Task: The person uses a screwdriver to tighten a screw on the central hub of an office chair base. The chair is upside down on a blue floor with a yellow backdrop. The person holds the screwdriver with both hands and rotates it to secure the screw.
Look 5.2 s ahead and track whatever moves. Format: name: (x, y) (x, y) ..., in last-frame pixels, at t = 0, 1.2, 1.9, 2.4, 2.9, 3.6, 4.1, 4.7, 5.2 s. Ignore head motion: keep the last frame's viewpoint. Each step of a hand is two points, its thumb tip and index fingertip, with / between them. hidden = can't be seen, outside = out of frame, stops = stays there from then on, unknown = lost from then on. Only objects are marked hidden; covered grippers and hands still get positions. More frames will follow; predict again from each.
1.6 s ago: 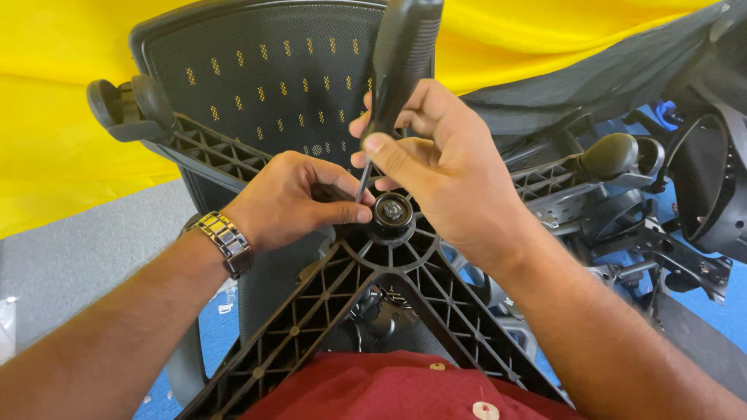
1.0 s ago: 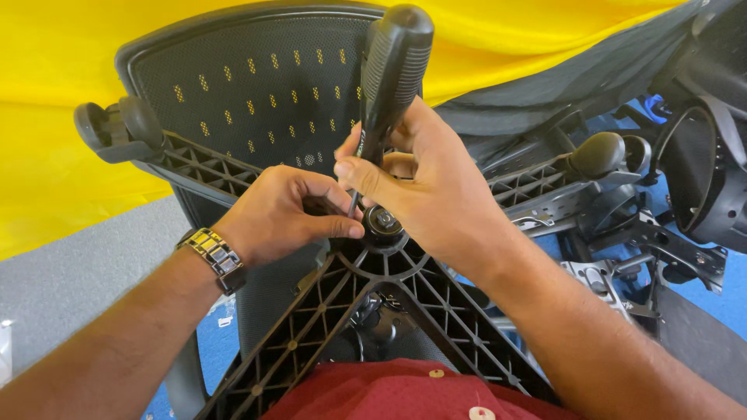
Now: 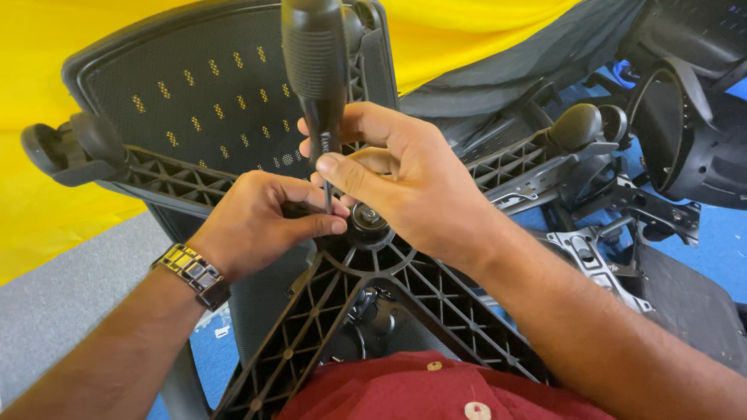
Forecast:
black-handled screwdriver: (320, 91) (338, 90) (343, 98) (350, 95) (343, 94) (358, 93) (350, 104) (348, 98) (341, 119)
right hand: (329, 167)/(318, 138) (335, 167)/(319, 130) (318, 160)/(328, 129) (328, 155)/(334, 132) (330, 158)/(326, 130) (323, 151)/(325, 131) (320, 170)/(321, 130) (329, 166)/(311, 133) (312, 181)/(318, 144)

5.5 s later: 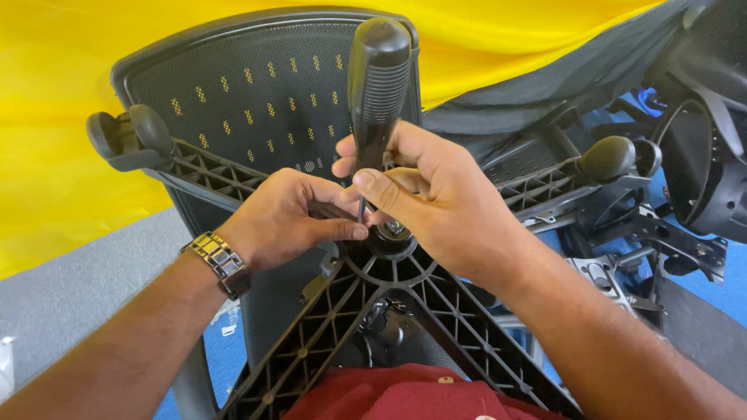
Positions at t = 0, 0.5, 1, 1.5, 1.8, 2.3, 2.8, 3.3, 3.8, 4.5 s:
black-handled screwdriver: (376, 114) (394, 128) (385, 109) (381, 115) (372, 108) (388, 106) (358, 105) (368, 102) (377, 99) (373, 95)
right hand: (362, 185)/(349, 153) (354, 187)/(346, 170) (364, 165)/(359, 136) (351, 177)/(374, 154) (357, 176)/(358, 144) (353, 166)/(358, 134) (357, 172)/(350, 141) (372, 170)/(365, 124) (373, 163)/(354, 125) (356, 156)/(360, 126)

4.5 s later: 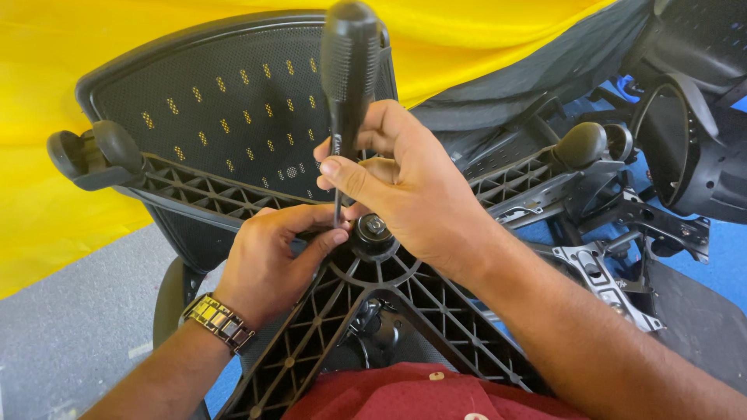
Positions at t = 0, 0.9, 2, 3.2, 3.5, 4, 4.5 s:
black-handled screwdriver: (347, 100) (326, 116) (328, 111) (337, 116) (322, 111) (317, 111) (322, 115)
right hand: (331, 163)/(335, 133) (315, 180)/(323, 149) (337, 174)/(324, 143) (318, 186)/(327, 145) (318, 181)/(315, 150) (321, 178)/(317, 145) (312, 175)/(319, 150)

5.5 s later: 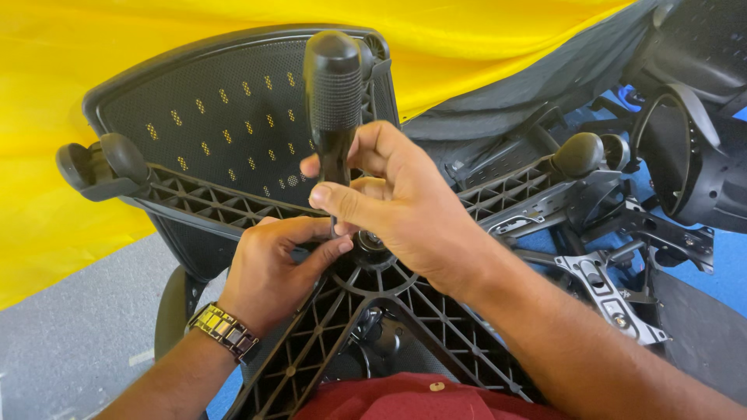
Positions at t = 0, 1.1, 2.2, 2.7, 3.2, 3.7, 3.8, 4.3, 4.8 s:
black-handled screwdriver: (334, 126) (337, 116) (329, 125) (331, 133) (344, 138) (344, 119) (348, 121) (329, 125) (334, 124)
left hand: (345, 246)/(339, 233) (344, 239)/(338, 228) (342, 246)/(337, 232) (345, 246)/(340, 232) (342, 243)/(341, 232) (333, 236)/(333, 223) stops
right hand: (323, 191)/(336, 160) (334, 182)/(318, 145) (324, 188)/(313, 159) (312, 190)/(325, 154) (318, 196)/(319, 156) (318, 184)/(315, 147) (324, 189)/(304, 156) (318, 192)/(305, 162) (308, 195)/(307, 169)

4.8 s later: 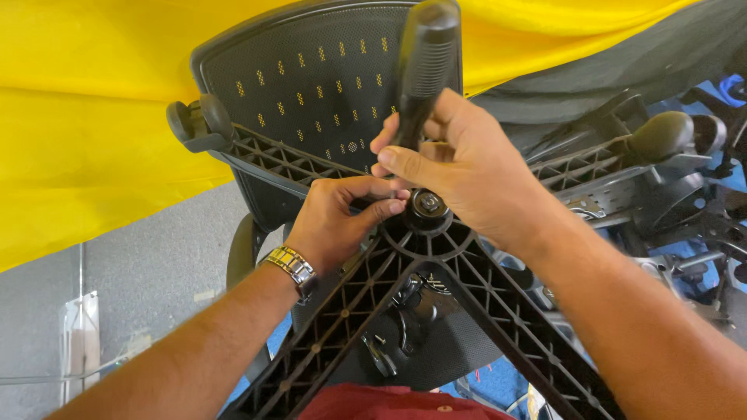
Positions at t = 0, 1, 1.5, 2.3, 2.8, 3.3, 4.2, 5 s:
black-handled screwdriver: (418, 93) (404, 95) (405, 99) (392, 85) (396, 88) (400, 96) (381, 90) (393, 89)
right hand: (388, 157)/(388, 134) (398, 161)/(380, 134) (377, 165)/(370, 157) (391, 153)/(379, 130) (395, 157)/(368, 128) (388, 151)/(379, 135) (391, 155)/(382, 128) (391, 160)/(390, 128)

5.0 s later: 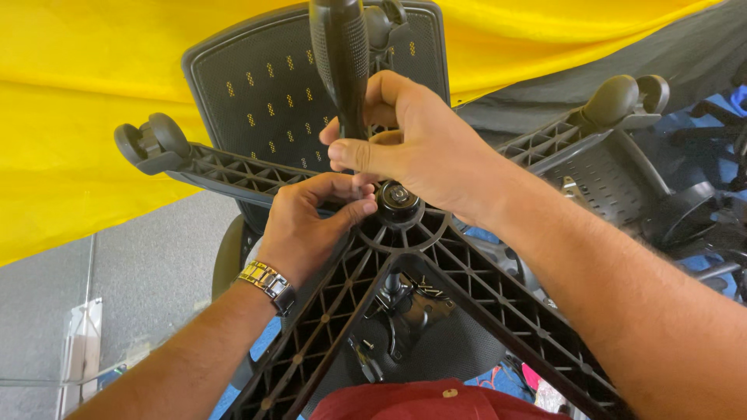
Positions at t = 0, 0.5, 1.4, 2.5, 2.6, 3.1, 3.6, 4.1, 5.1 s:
black-handled screwdriver: (347, 84) (358, 78) (354, 80) (366, 80) (364, 80) (360, 88) (359, 81) (361, 84) (349, 81)
right hand: (338, 151)/(342, 121) (350, 139)/(335, 104) (349, 135)/(335, 109) (347, 139)/(346, 113) (346, 142)/(345, 116) (349, 145)/(344, 116) (351, 139)/(336, 116) stops

